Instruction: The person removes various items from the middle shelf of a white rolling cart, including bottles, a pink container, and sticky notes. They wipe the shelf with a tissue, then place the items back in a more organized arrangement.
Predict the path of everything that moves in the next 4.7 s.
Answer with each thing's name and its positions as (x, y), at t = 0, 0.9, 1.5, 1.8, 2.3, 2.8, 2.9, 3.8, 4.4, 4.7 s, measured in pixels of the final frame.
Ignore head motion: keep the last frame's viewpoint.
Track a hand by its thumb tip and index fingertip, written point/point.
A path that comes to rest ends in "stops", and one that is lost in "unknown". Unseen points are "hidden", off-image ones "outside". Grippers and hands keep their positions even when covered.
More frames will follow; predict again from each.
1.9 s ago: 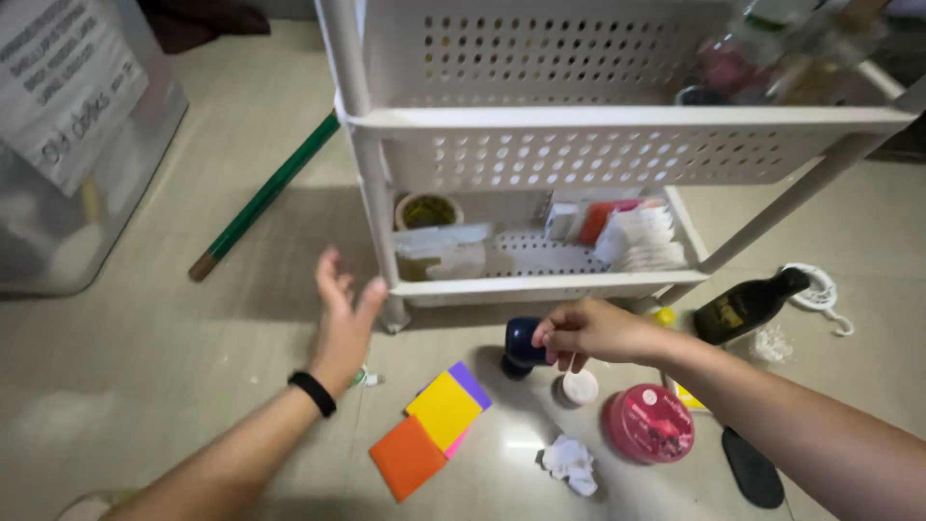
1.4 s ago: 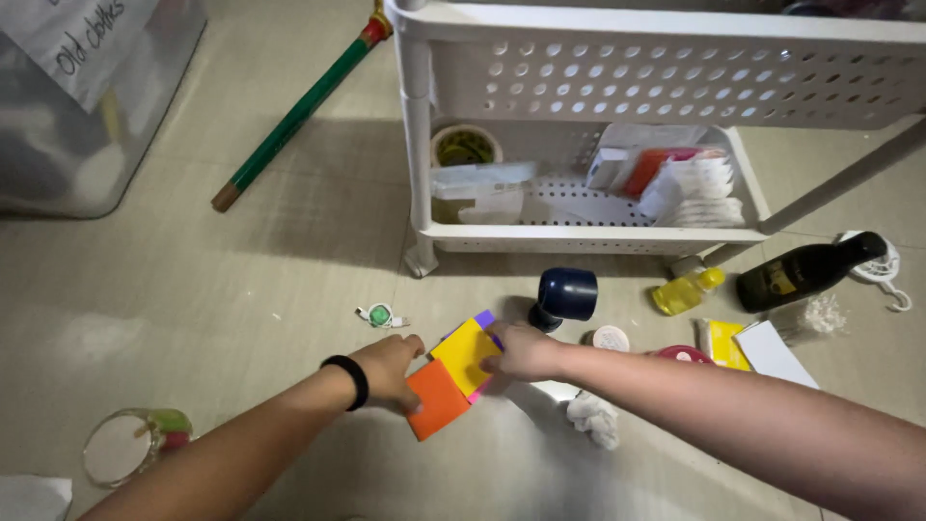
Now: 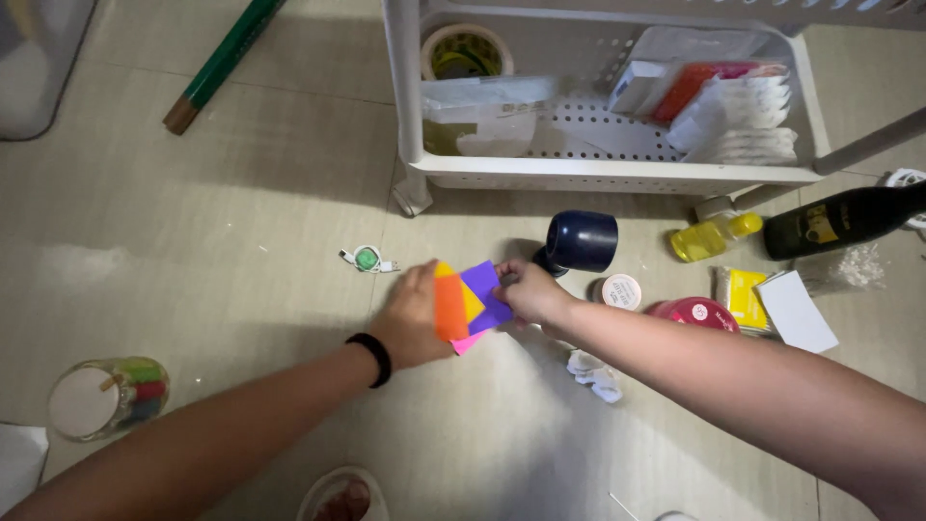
stack of colorful sticky notes: (466, 304) (463, 321) (435, 299) (436, 303) (450, 284) (450, 283) (451, 283) (564, 88) outside outside
left hand: (458, 341)/(433, 260) (450, 370)/(432, 296) (451, 320)/(426, 274) (449, 321)/(416, 262) (449, 307)/(433, 266) (449, 306)/(433, 272) (449, 305)/(433, 271) (509, 148)/outside outside outside
right hand: (493, 291)/(490, 283) (459, 326)/(484, 290) (451, 322)/(441, 278) (448, 334)/(441, 261) (456, 307)/(482, 245) (457, 304)/(464, 270) (461, 302)/(468, 271) (605, 169)/(615, 47) outside outside

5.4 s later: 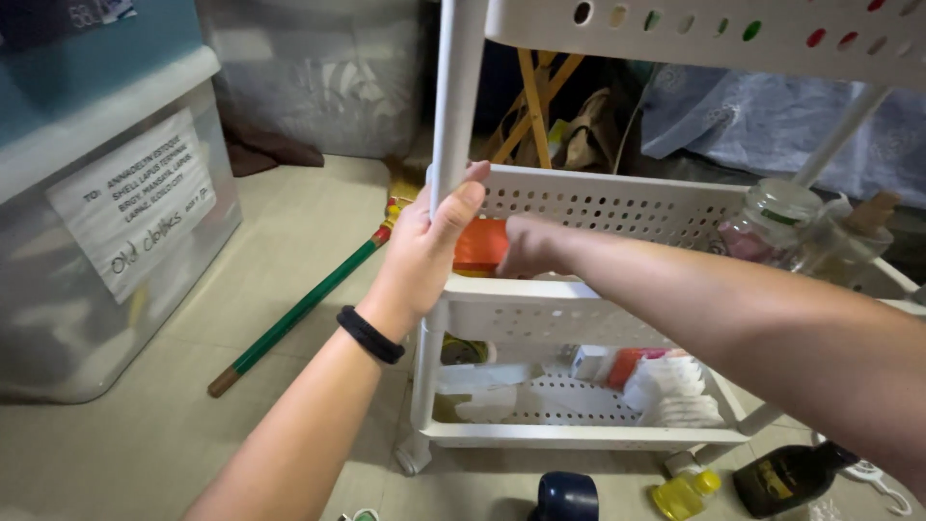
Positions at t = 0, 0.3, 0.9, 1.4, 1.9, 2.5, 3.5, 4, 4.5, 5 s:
round pink container: outside outside outside outside outside outside outside (616, 348) (528, 238) (558, 245)
left hand: (472, 192)/(484, 167) (472, 189)/(486, 166) (477, 202)/(488, 175) (477, 202)/(489, 176) (476, 199)/(489, 175) outside/(594, 510) (604, 489)/(641, 518) (517, 278)/(598, 280) (432, 208)/(446, 198) (445, 226)/(467, 215)
right hand: (497, 279)/(501, 265) (488, 282)/(502, 266) (462, 280)/(507, 201) (449, 272)/(469, 256) (453, 272)/(472, 225) (678, 516)/(692, 495) outside/(687, 517) (645, 453)/(628, 263) (497, 255)/(506, 205) (517, 263)/(558, 212)

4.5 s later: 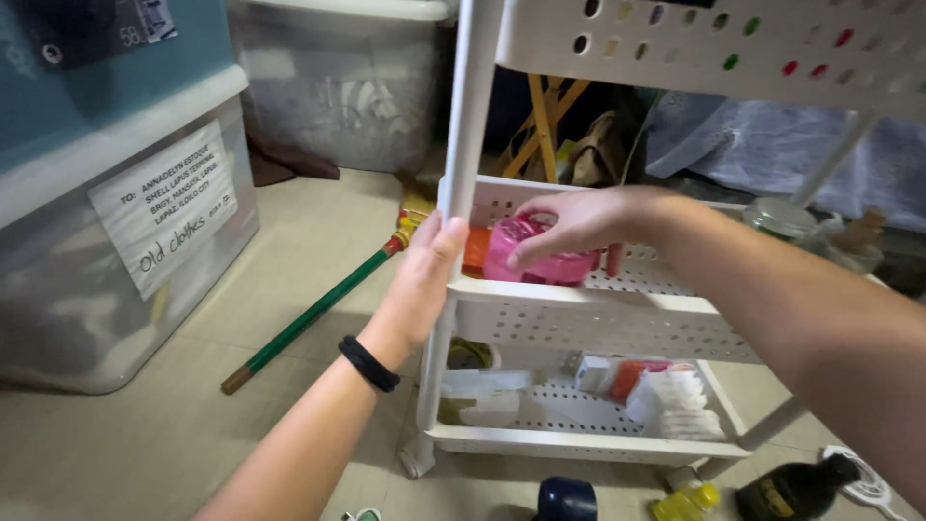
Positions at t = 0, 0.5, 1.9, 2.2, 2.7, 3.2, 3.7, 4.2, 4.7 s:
round pink container: (538, 252) (568, 261) stops
navy handheld fan: (566, 501) (566, 501) (566, 501) outside (708, 284) (529, 240) (501, 228) stops
left hand: (450, 221)/(463, 213) (462, 237)/(482, 228) (479, 265)/(480, 236) (488, 281)/(475, 241) (456, 257)/(478, 244) (455, 257)/(478, 244) (479, 278)/(447, 215) (474, 279)/(452, 219) (475, 321)/(428, 264)
right hand: (509, 265)/(519, 221) (528, 276)/(568, 230) (576, 465)/(570, 449) outside/(559, 515) (777, 350)/(758, 223) (527, 282)/(523, 201) (487, 259)/(505, 175) (499, 263)/(509, 183) (585, 256)/(602, 207)

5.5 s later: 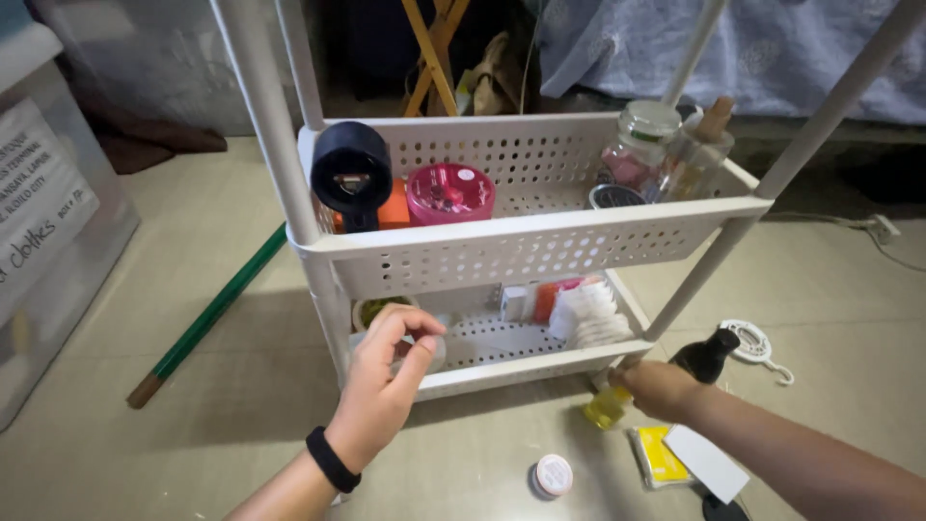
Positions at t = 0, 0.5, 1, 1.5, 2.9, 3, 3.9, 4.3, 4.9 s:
small yellow bottle: (609, 404) (587, 216) (542, 148) (510, 154) (517, 147) stops
black bottle with gold label: (702, 359) (702, 359) (702, 359) (702, 359) (701, 291) (708, 232) (540, 144) (457, 154) (409, 155)
left hand: (432, 344)/(437, 335) (385, 289)/(394, 275) (327, 231)/(352, 202) (355, 238)/(375, 210) (380, 247)/(398, 211) (380, 247)/(394, 213) (373, 238)/(390, 205) (376, 234)/(389, 198) (363, 230)/(379, 196)
right hand: (638, 403)/(613, 387) (698, 192)/(685, 174) (550, 104)/(572, 113) (493, 116)/(522, 125) (803, 265)/(793, 213) (861, 205)/(831, 144) (560, 97)/(543, 50) (477, 108)/(452, 66) (439, 138)/(416, 37)

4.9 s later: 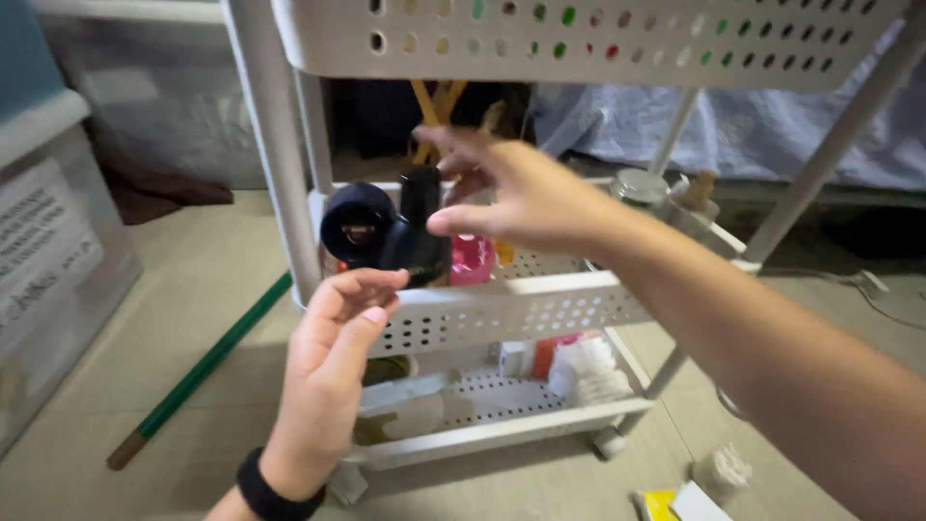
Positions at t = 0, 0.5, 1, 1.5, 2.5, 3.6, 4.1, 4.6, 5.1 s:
clear tub of cotton swabs: (721, 473) (721, 473) (743, 457) (632, 263) (541, 241) (528, 255) stops
yellow packet with white card: (683, 505) (683, 505) (683, 505) (683, 505) (683, 505) (683, 505) outside outside outside
left hand: (374, 311)/(389, 279) (452, 345)/(474, 315) (485, 364)/(503, 338) (383, 320)/(402, 285) (397, 330)/(418, 297) (398, 345)/(415, 309) (430, 369)/(452, 334) (433, 373)/(456, 341) (435, 376)/(461, 350)
right hand: (445, 227)/(426, 141) (722, 443)/(731, 394) (714, 462)/(730, 421) (649, 287)/(624, 209) (528, 239)/(548, 210) (651, 268)/(638, 274) outside/(705, 484) outside/(698, 477) outside/(662, 480)

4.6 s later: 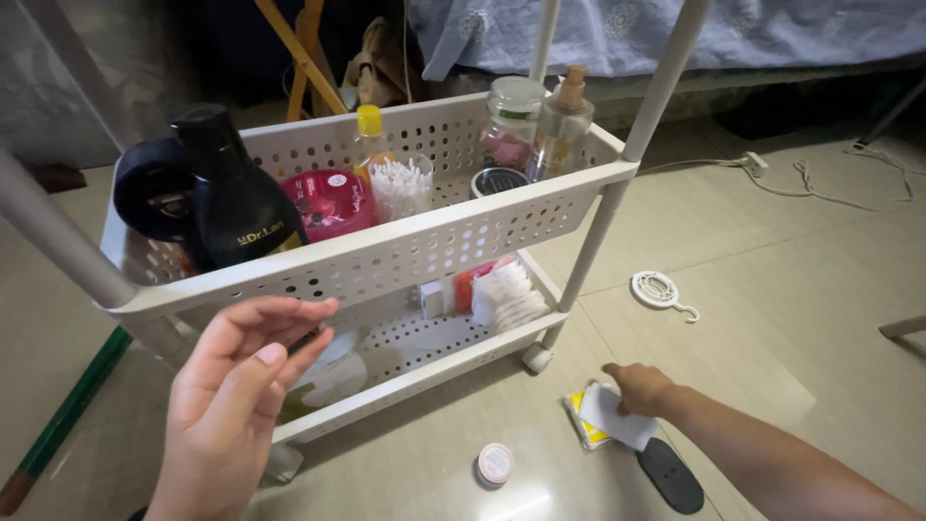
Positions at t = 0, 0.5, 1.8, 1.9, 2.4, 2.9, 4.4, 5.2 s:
yellow packet with white card: (609, 417) (606, 427) (479, 97) (450, 101) (418, 142) (414, 168) (391, 147) (395, 149)
left hand: (271, 353)/(297, 311) (271, 357)/(303, 320) (215, 353)/(239, 312) (217, 355)/(244, 315) (228, 345)/(258, 307) (249, 343)/(271, 305) (264, 344)/(288, 315) (271, 346)/(292, 316)
right hand: (623, 416)/(611, 370) (610, 417)/(581, 379) (511, 94)/(497, 53) (482, 94)/(461, 53) (438, 134)/(416, 118) (417, 136)/(411, 128) (410, 138)/(391, 122) (415, 149)/(412, 132)

